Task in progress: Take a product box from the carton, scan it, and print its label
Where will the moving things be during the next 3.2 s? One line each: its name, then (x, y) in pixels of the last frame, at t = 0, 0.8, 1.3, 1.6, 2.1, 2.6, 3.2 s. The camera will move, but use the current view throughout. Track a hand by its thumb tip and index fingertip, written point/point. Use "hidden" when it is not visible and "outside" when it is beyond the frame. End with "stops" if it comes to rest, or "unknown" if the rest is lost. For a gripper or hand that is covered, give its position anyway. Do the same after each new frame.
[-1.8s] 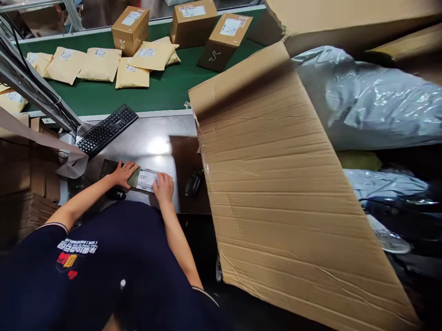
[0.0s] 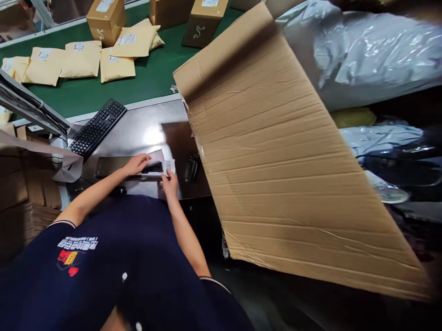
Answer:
white booklet insert: (153, 159) (124, 154) (133, 159) (126, 159) (121, 154) (115, 158) (151, 167)
small white barcode label: (169, 167) (168, 165) (157, 166) (150, 167) (166, 164) (177, 163) (182, 170)
left hand: (148, 162)/(149, 164) (115, 150)/(114, 155) (124, 153)/(127, 155) (121, 155)/(119, 155) (117, 162)/(122, 155) (119, 166)/(123, 157) (158, 179)/(162, 165)
right hand: (162, 174)/(164, 170) (160, 175)/(163, 169) (142, 172)/(143, 174) (151, 173)/(151, 175) (157, 173)/(161, 169) (169, 172)/(172, 167) (177, 179)/(176, 175)

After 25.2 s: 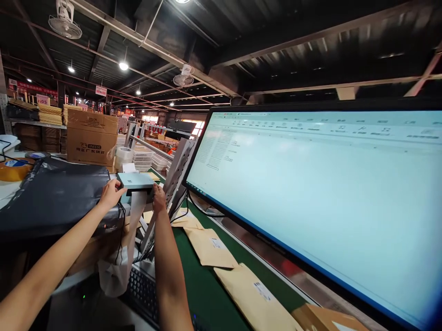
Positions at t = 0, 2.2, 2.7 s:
label roll with trailing backing paper: (135, 213) (160, 185) (158, 203)
left hand: (125, 188)/(120, 187) (128, 171)/(123, 178) (129, 174)/(123, 175)

